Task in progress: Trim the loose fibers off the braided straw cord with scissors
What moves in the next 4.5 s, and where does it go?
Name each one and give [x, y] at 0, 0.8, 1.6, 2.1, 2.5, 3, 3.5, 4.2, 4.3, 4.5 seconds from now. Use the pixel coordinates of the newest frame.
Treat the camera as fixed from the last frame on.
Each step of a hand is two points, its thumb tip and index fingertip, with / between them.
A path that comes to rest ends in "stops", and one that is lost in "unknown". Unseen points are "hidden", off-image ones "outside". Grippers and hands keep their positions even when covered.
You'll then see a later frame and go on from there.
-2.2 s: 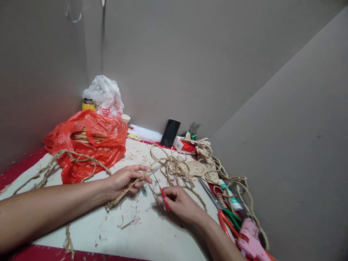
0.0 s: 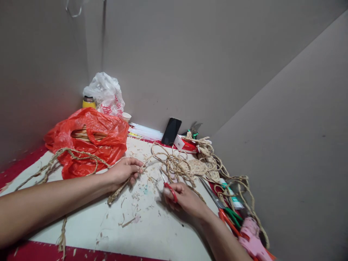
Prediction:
small red-handled scissors: [167, 186] [195, 169] [181, 179] [163, 191] [162, 189] [162, 189] [165, 187] [163, 188] [164, 187] [169, 183]
braided straw cord: [139, 170] [146, 176] [151, 183] [145, 179] [144, 181] [145, 181] [145, 178] [145, 179] [145, 179] [147, 175]
left hand: [144, 169]/[143, 167] [149, 175]/[149, 175] [156, 187]/[156, 186] [153, 177]/[151, 174] [152, 180]/[152, 174] [152, 179]/[152, 173] [152, 178]/[151, 172] [151, 178]/[151, 172] [151, 178]/[151, 171] [151, 175]/[152, 172]
right hand: [162, 190]/[171, 203] [195, 165]/[182, 165] [173, 181]/[164, 174] [167, 196]/[173, 199] [163, 193]/[171, 195] [164, 193]/[172, 199] [167, 191]/[173, 201] [165, 191]/[172, 199] [166, 190]/[172, 200] [165, 185]/[173, 199]

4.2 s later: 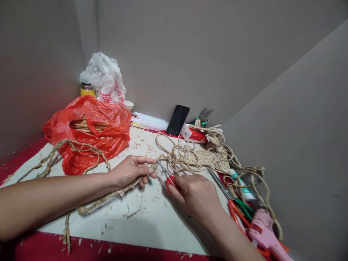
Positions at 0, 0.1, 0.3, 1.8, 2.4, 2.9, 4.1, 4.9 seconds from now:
small red-handled scissors: [169, 180] [170, 178] [176, 175] [190, 166] [175, 185] [170, 186] [169, 189] [167, 182]
left hand: [156, 170]/[156, 163] [156, 170]/[156, 163] [156, 167]/[157, 164] [155, 177]/[159, 172] [158, 169]/[156, 171] [161, 175]/[155, 171] [153, 176]/[152, 177] [152, 176]/[153, 175]
right hand: [171, 183]/[178, 191] [173, 182]/[179, 192] [171, 177]/[180, 191] [185, 171]/[192, 179] [179, 193]/[189, 195] [173, 190]/[181, 195] [176, 195]/[187, 202] [169, 187]/[179, 194]

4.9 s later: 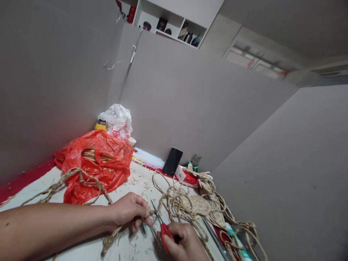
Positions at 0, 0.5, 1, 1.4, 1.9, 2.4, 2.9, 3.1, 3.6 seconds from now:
small red-handled scissors: [164, 228] [155, 225] [158, 229] [162, 218] [167, 211] [181, 220] [181, 212] [182, 212] [181, 205]
braided straw cord: [148, 213] [152, 220] [155, 223] [155, 210] [166, 205] [154, 239] stops
left hand: [150, 216]/[151, 216] [162, 222]/[153, 232] [169, 222]/[157, 229] [167, 204]/[156, 209] [175, 202]/[168, 205] [155, 176]/[154, 170] [154, 202]/[156, 190] [148, 219]/[152, 208] [150, 206]/[147, 206]
right hand: [165, 235]/[176, 246] [156, 236]/[159, 244] [153, 237]/[156, 248] [159, 230]/[156, 228] [178, 213]/[166, 221] [181, 230]/[181, 236] [183, 216]/[177, 224] [185, 215]/[179, 224] [178, 204]/[175, 206]

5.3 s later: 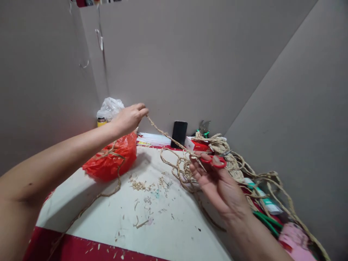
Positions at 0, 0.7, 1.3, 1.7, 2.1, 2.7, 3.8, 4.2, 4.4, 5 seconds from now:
small red-handled scissors: [215, 160] [216, 161] [209, 166] [204, 168] [203, 168] [196, 172] [240, 163] [274, 158] [229, 147] [183, 168]
braided straw cord: [159, 129] [159, 154] [153, 159] [151, 161] [150, 163] [145, 166] [163, 189] [130, 129] [123, 103] [159, 182]
pile of straw trimmings: [142, 186] [155, 200] [134, 217] [122, 248] hidden hidden hidden hidden hidden hidden
left hand: [140, 120]/[148, 118] [171, 211]/[179, 194] [141, 188]/[142, 172] outside/[154, 224] unknown
right hand: [213, 156]/[207, 156] [212, 160]/[210, 156] [206, 162]/[202, 160] [200, 165]/[196, 164] [199, 167]/[195, 166] [193, 169]/[189, 170] [235, 159]/[224, 158] [267, 147]/[260, 152] [222, 142]/[218, 144] [178, 168]/[174, 168]

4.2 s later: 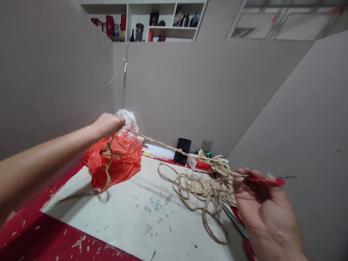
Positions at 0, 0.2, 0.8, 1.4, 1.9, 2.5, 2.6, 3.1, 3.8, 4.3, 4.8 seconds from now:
small red-handled scissors: [269, 181] [229, 166] [186, 179] [190, 195] [178, 203] [174, 205] stops
braided straw cord: [147, 138] [145, 117] [165, 189] [164, 187] [162, 186] [162, 188] stops
left hand: [122, 126]/[121, 130] [113, 94]/[108, 99] [168, 196]/[172, 180] [165, 186]/[164, 186] stops
right hand: [263, 170]/[256, 173] [223, 160]/[220, 162] [182, 178]/[178, 178] [183, 197]/[184, 204] [179, 208]/[182, 213] [175, 211]/[183, 217] [175, 211]/[183, 218] [174, 209]/[185, 222] [174, 210]/[185, 221] [177, 208]/[187, 222] [176, 210]/[185, 216]

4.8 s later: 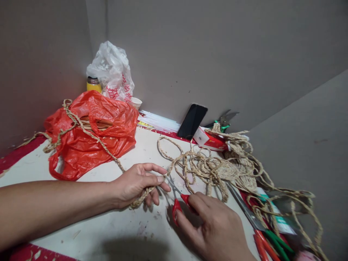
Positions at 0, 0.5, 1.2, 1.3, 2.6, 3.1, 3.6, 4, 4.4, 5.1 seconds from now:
small red-handled scissors: [178, 200] [186, 195] [175, 197] [174, 197] [175, 200] [175, 202] [193, 193] [199, 182] [206, 179] [200, 193]
braided straw cord: [160, 181] [159, 179] [159, 180] [159, 180] [160, 184] [161, 187] [161, 179] [166, 186] [178, 202] [178, 205]
left hand: [168, 179]/[166, 174] [166, 175]/[164, 173] [168, 177]/[163, 173] [168, 177]/[163, 173] [170, 182]/[163, 176] [171, 186]/[163, 180] [165, 179]/[162, 175] [171, 183]/[169, 186] [179, 204]/[174, 208] [185, 213]/[173, 209]
right hand: [178, 207]/[189, 214] [183, 203]/[194, 217] [175, 206]/[185, 217] [175, 206]/[185, 219] [177, 207]/[187, 221] [177, 209]/[189, 225] [194, 199]/[206, 221] [194, 183]/[182, 188] [201, 178]/[197, 182] [189, 193]/[190, 203]

